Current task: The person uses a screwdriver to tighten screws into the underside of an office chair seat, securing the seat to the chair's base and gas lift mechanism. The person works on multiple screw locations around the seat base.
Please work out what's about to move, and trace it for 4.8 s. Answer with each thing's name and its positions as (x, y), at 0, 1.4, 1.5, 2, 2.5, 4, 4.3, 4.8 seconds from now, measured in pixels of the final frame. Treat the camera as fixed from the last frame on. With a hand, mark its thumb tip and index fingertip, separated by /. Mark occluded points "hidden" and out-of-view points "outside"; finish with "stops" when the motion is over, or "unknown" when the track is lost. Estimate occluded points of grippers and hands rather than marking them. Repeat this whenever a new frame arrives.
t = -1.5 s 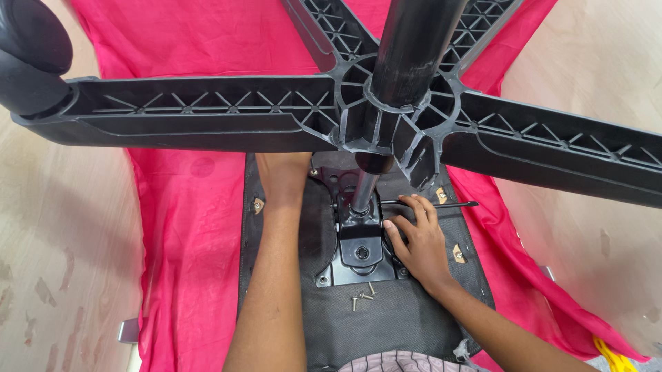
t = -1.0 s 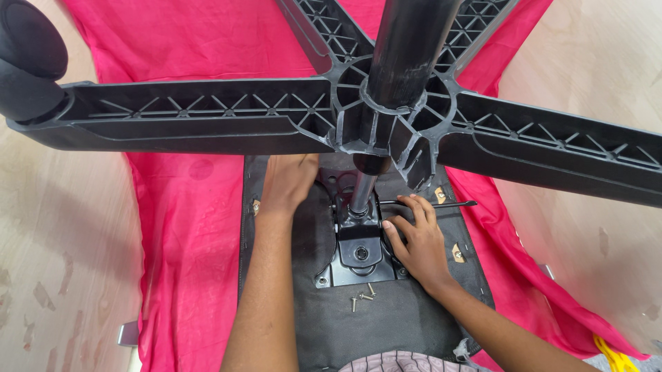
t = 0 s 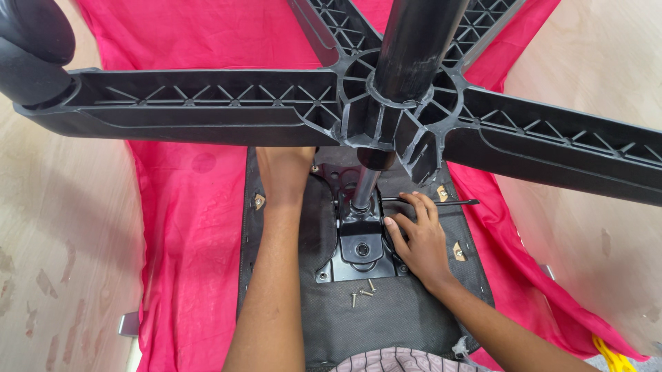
right hand: (386, 223)/(393, 221) (387, 222)/(394, 220) (388, 222)/(394, 221) (388, 221)/(394, 219) (388, 222)/(394, 220) (361, 238)/(393, 248) (365, 233)/(386, 240) (364, 233)/(388, 239)

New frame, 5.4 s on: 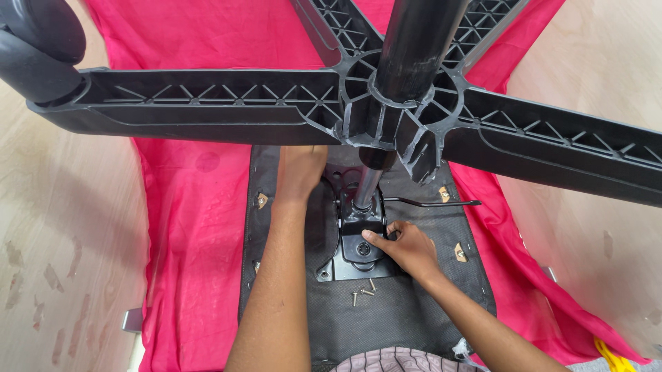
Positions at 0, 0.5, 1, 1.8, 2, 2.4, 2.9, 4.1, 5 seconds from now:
left hand: (323, 137)/(324, 137) (326, 146)/(326, 144) (322, 136)/(321, 136) (329, 139)/(328, 129) (319, 128)/(315, 131) (323, 136)/(321, 137) (317, 132)/(315, 135) (309, 135)/(299, 130) (296, 143)/(290, 137)
right hand: (365, 236)/(392, 242) (377, 237)/(399, 248) (382, 236)/(398, 250) stops

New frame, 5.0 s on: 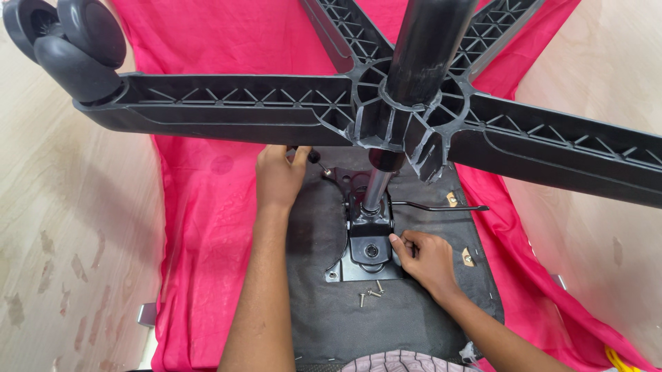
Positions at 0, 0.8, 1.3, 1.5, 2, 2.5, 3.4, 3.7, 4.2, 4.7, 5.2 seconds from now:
left hand: (306, 145)/(300, 140) (311, 148)/(296, 141) (319, 145)/(302, 136) (324, 153)/(302, 136) (319, 146)/(302, 138) (316, 140)/(301, 142) (328, 142)/(319, 146) (326, 140)/(325, 147) (326, 139)/(326, 142) (322, 146)/(329, 146) (322, 137)/(319, 145)

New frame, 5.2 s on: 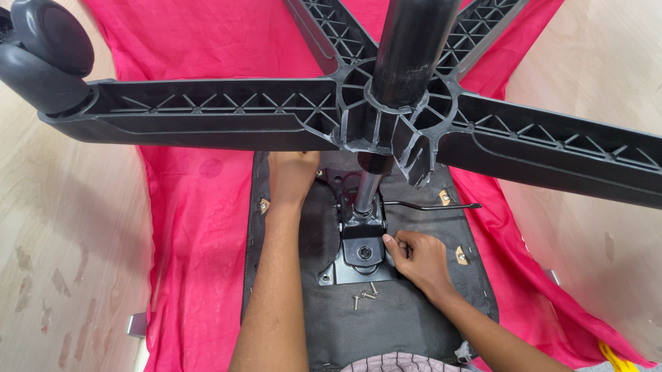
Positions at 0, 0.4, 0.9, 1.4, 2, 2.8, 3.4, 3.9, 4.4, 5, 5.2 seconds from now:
screwdriver with dark red and black handle: hidden hidden hidden hidden (308, 153) (305, 154) (312, 157) (286, 206) (290, 215) (287, 200) (288, 201)
left hand: (312, 139)/(309, 147) (311, 140)/(304, 145) (310, 149)/(318, 145) (314, 146)/(309, 157) (318, 150)/(314, 155) (316, 146)/(318, 149) (312, 136)/(309, 142) (281, 151)/(280, 157) (324, 174)/(316, 171) (326, 171)/(314, 169) (327, 169)/(313, 169)

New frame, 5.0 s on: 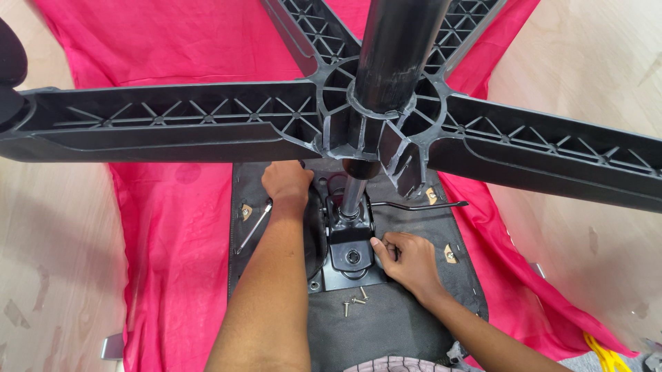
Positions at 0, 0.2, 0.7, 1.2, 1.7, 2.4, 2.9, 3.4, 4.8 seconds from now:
screwdriver with dark red and black handle: (270, 205) (270, 206) (269, 194) (267, 194) (261, 201) (272, 288) (285, 330) (285, 331) (303, 238)
left hand: (309, 173)/(296, 171) (310, 171)/(296, 172) (312, 167)/(297, 166) (304, 168)/(296, 165) (306, 172)/(291, 166) (309, 236)/(300, 232) (346, 303)/(343, 293) (345, 298)/(342, 291) (259, 241)/(248, 225)
right hand: (373, 242)/(391, 256) (374, 242)/(392, 256) (374, 241)/(390, 255) (373, 240)/(392, 255) (374, 240)/(392, 255) (373, 239)/(390, 253) (372, 238)/(388, 253) (372, 238)/(386, 254) (292, 252)/(296, 231)

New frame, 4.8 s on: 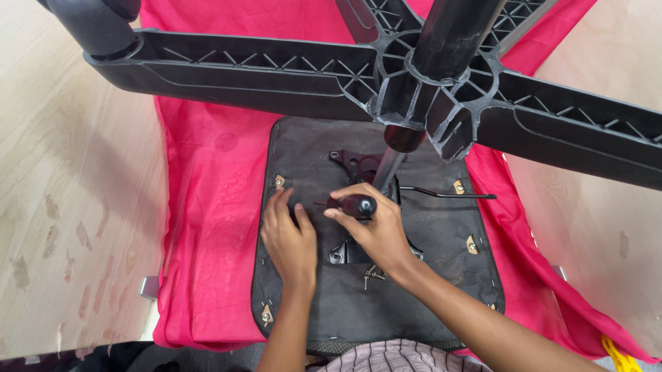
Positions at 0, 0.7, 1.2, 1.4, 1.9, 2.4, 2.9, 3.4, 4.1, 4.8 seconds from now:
screwdriver with dark red and black handle: (343, 205) (323, 161) (316, 162) (316, 161) (302, 150) (283, 147) (281, 146) (280, 146) (284, 143) (285, 142)
left hand: (299, 205)/(289, 190) (299, 199)/(273, 177) stops
right hand: (331, 216)/(337, 198) (319, 167)/(331, 148) (312, 165)/(322, 151) (312, 164)/(322, 151) (293, 150)/(306, 141) (275, 147)/(282, 120) (274, 135)/(273, 120) (271, 136)/(273, 124) (279, 125)/(288, 117) (281, 125)/(287, 115)

